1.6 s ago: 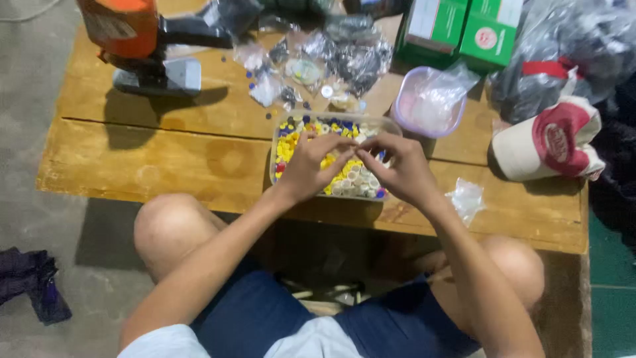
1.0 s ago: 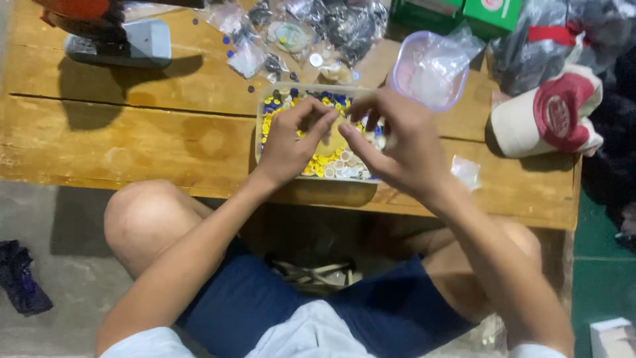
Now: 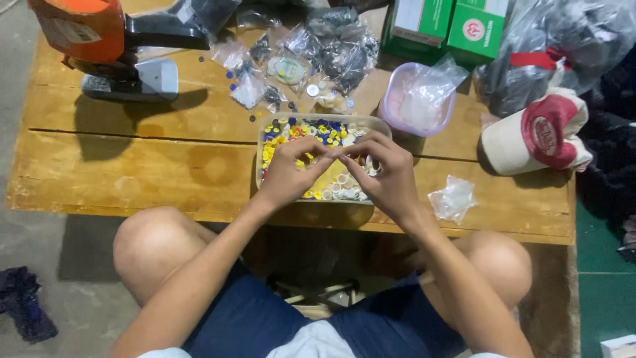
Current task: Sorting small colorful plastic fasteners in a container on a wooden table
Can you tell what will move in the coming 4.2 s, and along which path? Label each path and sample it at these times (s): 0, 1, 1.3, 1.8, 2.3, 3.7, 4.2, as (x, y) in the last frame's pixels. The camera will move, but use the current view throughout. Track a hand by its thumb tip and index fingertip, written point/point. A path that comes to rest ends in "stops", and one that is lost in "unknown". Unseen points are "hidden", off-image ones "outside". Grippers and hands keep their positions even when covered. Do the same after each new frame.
small clear plastic bag: (332, 165) (344, 157) (344, 154) (345, 144) (335, 163) (327, 161) (328, 161)
left hand: (333, 160)/(336, 156) (337, 161)/(341, 153) (337, 158)/(341, 150) (322, 138)/(322, 139) (332, 157)/(350, 152) (336, 173)/(339, 142) (337, 175)/(339, 144)
right hand: (341, 156)/(343, 154) (355, 154)/(353, 150) (358, 159)/(358, 155) (375, 136)/(370, 129) (346, 162)/(336, 154) (346, 161)/(343, 146) (355, 164)/(341, 146)

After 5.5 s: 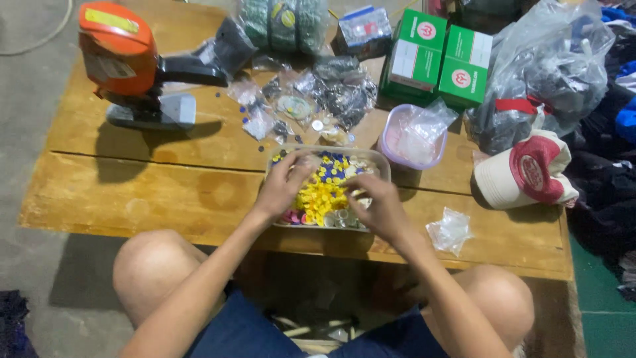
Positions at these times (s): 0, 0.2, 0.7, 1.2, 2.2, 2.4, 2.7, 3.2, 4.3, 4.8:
small clear plastic bag: (307, 164) (299, 165) (307, 176) (318, 180) (324, 186) (323, 184) (323, 185) (317, 169) (291, 155) (299, 164)
left hand: (312, 168)/(314, 156) (298, 157)/(306, 152) (315, 173)/(317, 171) (332, 188)/(324, 156) (334, 202)/(337, 172) (333, 200)/(336, 171) (331, 199)/(336, 171) (329, 180)/(325, 159) (288, 144)/(295, 147) (298, 156)/(302, 160)
right hand: (346, 197)/(342, 186) (323, 213)/(310, 192) (321, 195)/(319, 187) (350, 175)/(347, 168) (347, 188)/(342, 168) (350, 187)/(339, 164) (352, 190)/(337, 173) (352, 187)/(350, 177) (317, 217)/(301, 199) (321, 199)/(315, 193)

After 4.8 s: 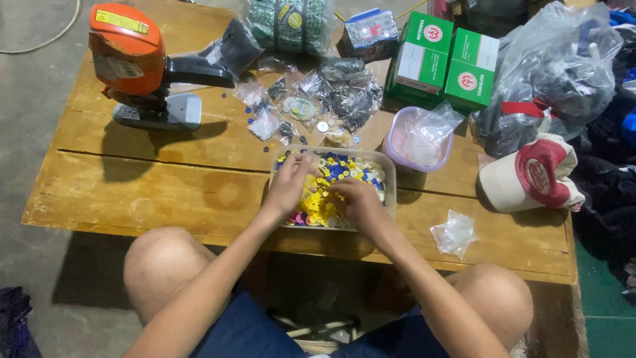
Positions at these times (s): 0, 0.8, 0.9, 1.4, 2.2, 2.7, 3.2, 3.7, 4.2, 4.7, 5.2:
small clear plastic bag: (309, 164) (331, 183) (330, 185) (330, 183) (330, 185) (332, 173) (295, 150) (300, 153) (315, 166) (323, 169) (329, 185)
left hand: (308, 156)/(312, 160) (343, 197)/(341, 168) (343, 198)/(342, 170) (345, 195)/(340, 170) (342, 197)/(341, 172) (343, 179)/(339, 165) (284, 134)/(302, 135) (306, 146)/(304, 146) (331, 169)/(316, 153) (329, 164)/(340, 159) (346, 195)/(342, 169)
right hand: (330, 199)/(324, 193) (357, 185)/(354, 165) (357, 185)/(353, 166) (350, 187)/(343, 174) (355, 188)/(342, 171) (365, 177)/(355, 168) (320, 197)/(311, 170) (324, 188)/(312, 181) (350, 180)/(352, 172) (353, 168)/(354, 160) (355, 178)/(348, 165)

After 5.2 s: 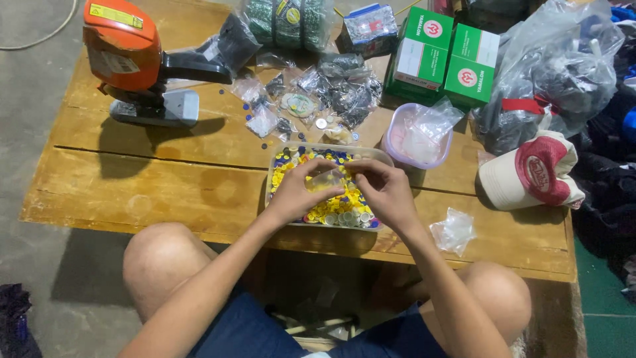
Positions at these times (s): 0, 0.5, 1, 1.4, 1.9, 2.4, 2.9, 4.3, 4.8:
small clear plastic bag: (325, 181) (327, 179) (314, 161) (307, 174) (308, 190) (309, 183) stops
left hand: (343, 192)/(339, 165) (342, 191)/(339, 163) (322, 157)/(329, 157) (318, 189)/(306, 179) (310, 203)/(305, 200) (318, 189)/(320, 186) (325, 187)/(324, 178) (314, 191)/(314, 186) (319, 195)/(318, 184)
right hand: (352, 175)/(345, 161) (351, 182)/(341, 165) (354, 177)/(349, 162) (336, 196)/(331, 192) (325, 213)/(323, 206) (341, 194)/(331, 188) (338, 190)/(333, 176) (330, 198)/(322, 185) (331, 208)/(323, 192)

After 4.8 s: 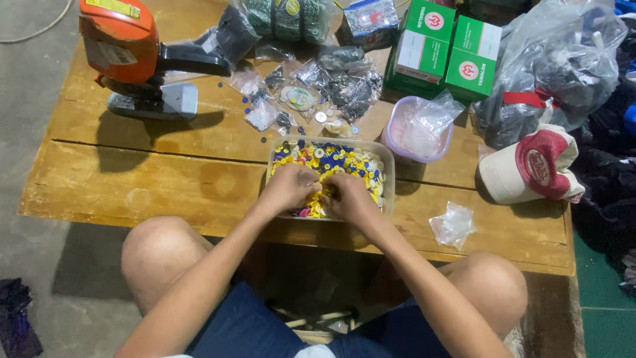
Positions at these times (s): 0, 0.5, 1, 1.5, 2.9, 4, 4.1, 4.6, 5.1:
small clear plastic bag: (309, 179) (308, 171) (310, 171) (312, 172) (313, 172) (305, 165) (307, 165) (318, 184) (323, 184)
left hand: (318, 189)/(317, 178) (321, 178)/(323, 167) (325, 177)/(329, 166) (325, 181)/(328, 166) (329, 177)/(331, 166) (321, 169)/(323, 158) (322, 169)/(321, 163) (327, 191)/(326, 178) (330, 199)/(328, 176)
right hand: (331, 203)/(323, 186) (334, 181)/(327, 172) (328, 183)/(331, 170) (329, 180)/(330, 169) (328, 176)/(328, 169) (334, 170)/(333, 165) (337, 169)/(337, 166) (327, 184)/(327, 175) (335, 191)/(326, 180)

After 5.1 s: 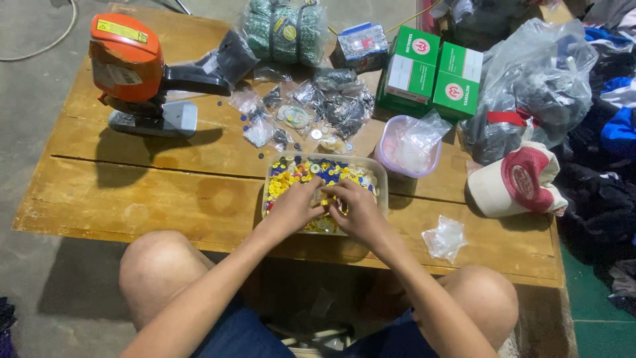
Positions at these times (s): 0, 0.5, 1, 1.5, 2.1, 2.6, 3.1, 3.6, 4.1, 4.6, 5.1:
small clear plastic bag: (319, 198) (321, 196) (318, 196) (319, 201) (309, 188) (312, 190) (314, 190) (314, 190) (314, 187) (311, 182) (311, 181)
left hand: (326, 212)/(325, 190) (322, 208)/(326, 194) (324, 208)/(327, 196) (322, 208)/(328, 199) (312, 197)/(319, 188) (320, 195)/(324, 191) (323, 192)/(323, 191) (324, 193)/(322, 191) (327, 190)/(326, 188) stops
right hand: (331, 204)/(322, 194) (341, 193)/(325, 181) (329, 196)/(329, 188) (324, 202)/(326, 203) (334, 223)/(329, 203) (331, 212)/(327, 208) (332, 198)/(325, 189) (330, 195)/(325, 184) (325, 190)/(327, 181) (335, 184)/(335, 176) (332, 185)/(331, 177)

